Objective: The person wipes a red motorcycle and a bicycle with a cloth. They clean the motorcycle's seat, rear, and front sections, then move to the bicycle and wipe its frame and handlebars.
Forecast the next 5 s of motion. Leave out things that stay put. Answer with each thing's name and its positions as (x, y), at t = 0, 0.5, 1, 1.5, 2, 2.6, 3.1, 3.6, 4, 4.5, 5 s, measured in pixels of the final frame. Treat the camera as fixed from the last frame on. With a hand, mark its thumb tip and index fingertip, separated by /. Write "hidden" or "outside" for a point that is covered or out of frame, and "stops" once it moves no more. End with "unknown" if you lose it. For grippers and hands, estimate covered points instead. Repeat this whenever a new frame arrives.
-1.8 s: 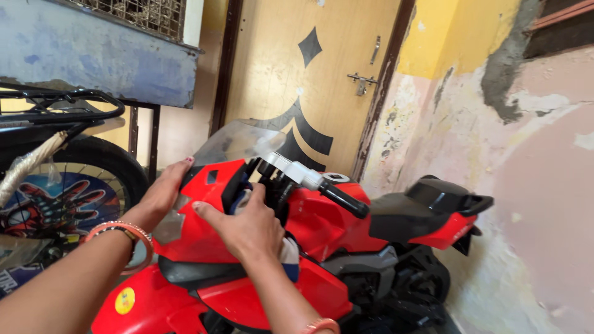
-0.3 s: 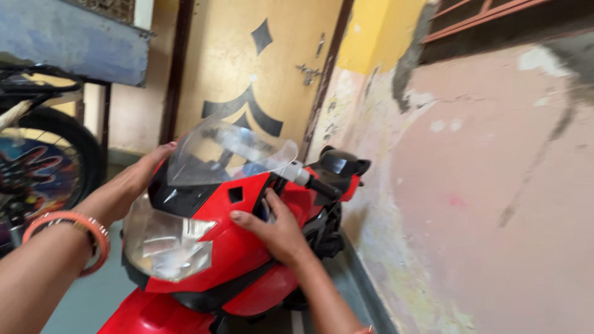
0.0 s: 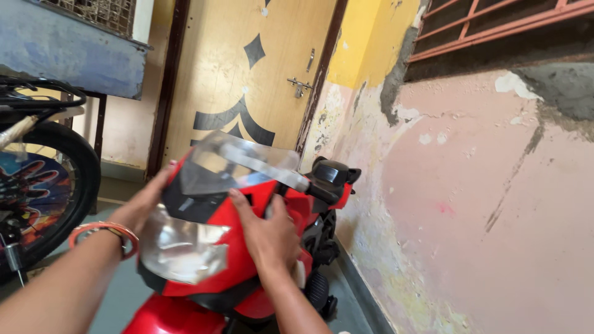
red toy motorcycle: (232, 227) (200, 217) (219, 213) (245, 225) (201, 309) (255, 308) (320, 278) (355, 297) (307, 290) (301, 271) (301, 271)
navy, maroon and beige cloth: (295, 264) (281, 199) (291, 209) (306, 225) (317, 264) (347, 302) (381, 232) (423, 281) (346, 216) (296, 260) (272, 166)
left hand: (172, 162)/(188, 181) (160, 181)/(172, 201) (196, 168)/(208, 179) (195, 176)/(211, 186) (145, 195)/(165, 209) (166, 185)/(191, 197) (220, 200)/(226, 212) (232, 195)/(228, 214) (229, 200)/(231, 222) (226, 218)/(231, 218) (186, 208)/(211, 227)
right hand: (232, 196)/(272, 202) (246, 180)/(271, 193) (260, 194)/(283, 201) (270, 209)/(297, 214) (280, 248)/(296, 238) (301, 218)/(325, 235) (359, 219)/(351, 236) (396, 231)/(402, 220) (288, 223)/(301, 182) (251, 307)/(262, 290) (226, 221)/(240, 187)

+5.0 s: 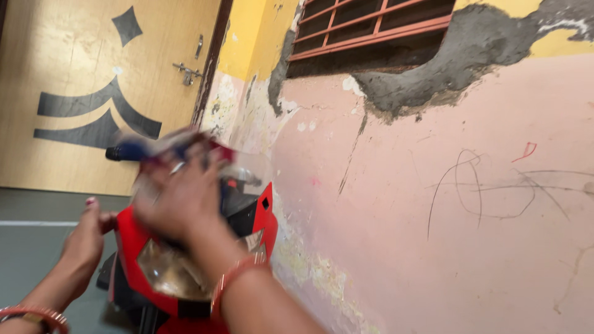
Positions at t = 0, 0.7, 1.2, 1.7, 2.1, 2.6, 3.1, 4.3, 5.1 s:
navy, maroon and beige cloth: (176, 153) (230, 195) (217, 193) (205, 190) (244, 202) (241, 195) (251, 199) outside (201, 318)
left hand: (91, 199)/(120, 216) (168, 156)/(140, 138) (185, 148)/(175, 155) (168, 134)/(170, 156) (210, 177)/(200, 150) (237, 170)/(228, 141) (219, 225)/(221, 187) (159, 290)/(157, 269) (154, 332)/(150, 314)
right hand: (136, 200)/(147, 172) (220, 170)/(230, 152) (204, 161)/(210, 146) (177, 149)/(191, 138) (230, 169)/(231, 161) (242, 164)/(249, 152) (232, 219)/(248, 196) (165, 283)/(208, 242) outside/(171, 327)

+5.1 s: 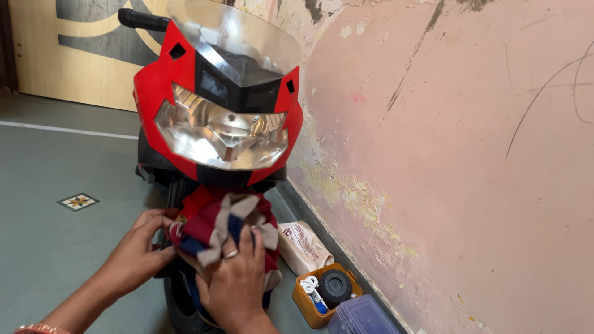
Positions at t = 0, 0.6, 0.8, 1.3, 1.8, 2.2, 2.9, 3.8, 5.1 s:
navy, maroon and beige cloth: (227, 237) (157, 230) (163, 231) (170, 256) (176, 289) (178, 283) (228, 191) outside hidden
left hand: (181, 246)/(177, 229) (127, 284)/(135, 263) (121, 296)/(129, 276) (132, 301)/(145, 280) (145, 329)/(147, 316) (166, 319)/(162, 303) (216, 198)/(218, 108) unknown
right hand: (198, 272)/(197, 241) (129, 259)/(139, 245) (121, 283)/(146, 262) (163, 309)/(141, 287) outside/(167, 327) (173, 318)/(181, 313) (238, 166)/(213, 134) unknown

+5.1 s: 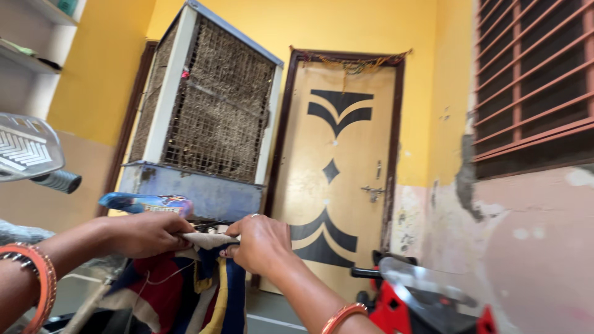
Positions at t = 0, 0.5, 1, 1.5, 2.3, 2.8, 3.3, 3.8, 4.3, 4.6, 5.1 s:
navy, maroon and beige cloth: (181, 283) (146, 301) (112, 292) (105, 281) (100, 294) (99, 299) (140, 290) outside outside outside outside
left hand: (187, 248)/(196, 246) (149, 259)/(139, 262) (87, 277)/(81, 255) (66, 270)/(67, 251) (60, 288)/(55, 268) (65, 289)/(61, 267) (78, 294)/(93, 240) outside outside outside outside
right hand: (223, 258)/(231, 235) (186, 267)/(186, 265) (142, 259)/(129, 246) (84, 248)/(83, 236) (121, 240)/(119, 243) (115, 254)/(113, 242) (175, 240)/(168, 242) outside/(74, 328) outside (100, 328)/outside outside

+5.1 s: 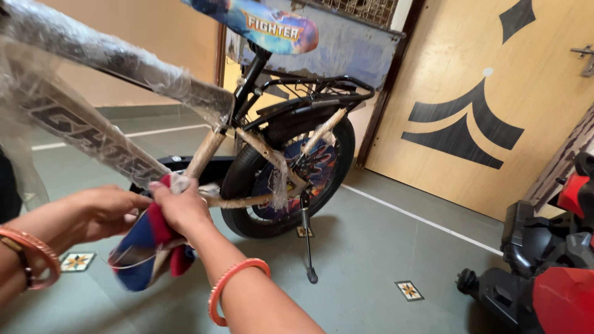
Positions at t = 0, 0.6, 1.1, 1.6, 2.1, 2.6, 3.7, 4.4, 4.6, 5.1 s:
navy, maroon and beige cloth: (153, 239) (174, 219) (182, 215) (163, 218) (174, 251) (186, 212) (180, 233) (214, 150) (179, 192) (174, 202)
black bicycle pedal: hidden (148, 206) (134, 204) (148, 200) (157, 214) (163, 220) (160, 218) (168, 212) (163, 216) (150, 228)
left hand: (153, 203)/(161, 211) (150, 185)/(162, 204) (131, 167)/(155, 189) (138, 172)/(148, 199) (159, 179)/(171, 199) (170, 192)/(183, 203) (163, 195)/(177, 208) (159, 194)/(174, 203) (155, 196)/(174, 195) (140, 181)/(175, 195)
right hand: (152, 187)/(184, 185) (177, 158)/(203, 164) (140, 208)/(156, 170) (176, 154)/(195, 164) (180, 196)/(183, 205) (178, 179)/(187, 171) (171, 191)/(193, 184) (202, 157)/(227, 138) (146, 207)/(160, 182) (165, 231)/(160, 207)

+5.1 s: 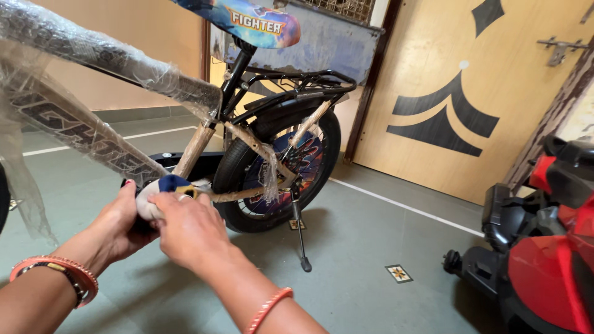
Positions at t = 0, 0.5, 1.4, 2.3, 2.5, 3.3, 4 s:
navy, maroon and beige cloth: (167, 195) (174, 199) (202, 233) (183, 231) (174, 241) (190, 225) (161, 226)
black bicycle pedal: (144, 221) (149, 210) (163, 215) (158, 220) (147, 226) (156, 218) (134, 207)
left hand: (131, 179)/(167, 191) (136, 181)/(163, 194) (144, 182)/(169, 202) (146, 185)/(169, 205) (142, 186)/(165, 208) (146, 190)/(169, 216) (136, 169)/(166, 189)
right hand: (160, 223)/(153, 201) (157, 193)/(156, 178) (173, 220)/(166, 199) (161, 201)/(163, 178) (154, 188)/(160, 171) (168, 159)/(181, 169) (140, 172)/(156, 167)

